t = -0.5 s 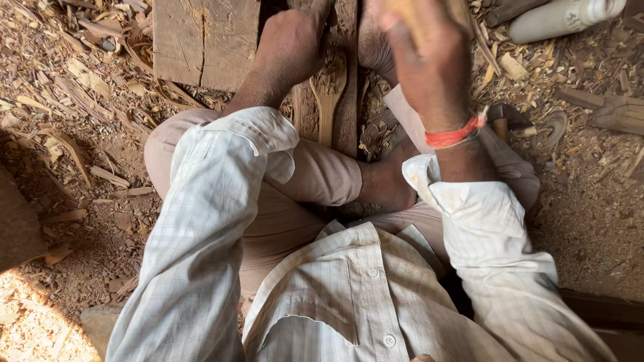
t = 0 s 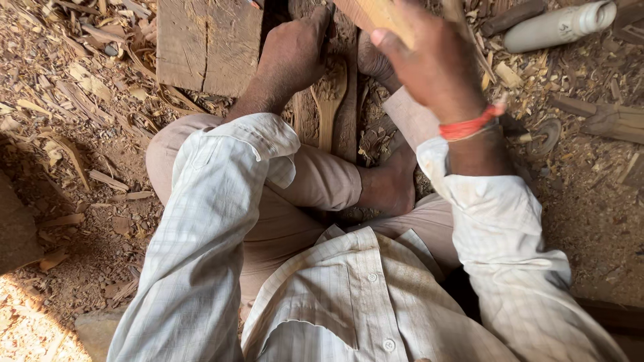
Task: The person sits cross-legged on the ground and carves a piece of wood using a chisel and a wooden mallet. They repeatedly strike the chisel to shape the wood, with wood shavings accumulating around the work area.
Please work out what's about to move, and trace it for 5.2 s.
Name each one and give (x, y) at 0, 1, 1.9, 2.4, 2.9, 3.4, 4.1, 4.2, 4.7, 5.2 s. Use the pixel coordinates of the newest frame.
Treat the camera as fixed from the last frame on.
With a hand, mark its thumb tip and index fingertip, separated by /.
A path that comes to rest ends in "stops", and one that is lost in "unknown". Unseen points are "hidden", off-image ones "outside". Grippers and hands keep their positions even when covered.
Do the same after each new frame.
wooden mallet: (380, 16) hidden (413, 94) (468, 72) (493, 57) (472, 42) (427, 61) (424, 80) (435, 70) (414, 35)
thin metal chisel: (328, 20) (328, 13) (329, 26) (358, 39) (362, 37) (358, 42) (335, 68) (337, 54) (347, 30) (352, 32)
left hand: (317, 52)/(319, 5) (328, 47)/(321, 24) (337, 51)/(334, 33) (344, 58)/(339, 46) (346, 56)/(342, 45) (340, 58)/(338, 51) (332, 69)/(333, 61) (332, 60)/(331, 52) (333, 47)/(338, 26) (339, 46)/(336, 31)

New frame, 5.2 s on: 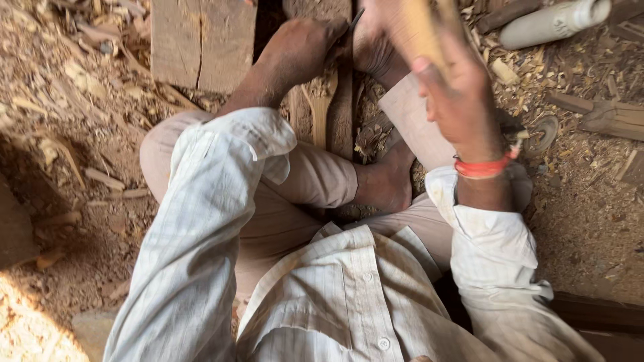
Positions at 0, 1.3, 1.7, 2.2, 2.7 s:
wooden mallet: (416, 30) (395, 21) (417, 75) (486, 46) (447, 20)
thin metal chisel: (351, 27) (346, 27) (334, 21) (344, 21) (342, 20)
right hand: (425, 48)/(453, 2) (400, 57)/(407, 24) (421, 109)/(419, 93) (454, 72)/(478, 29) (428, 21)/outside

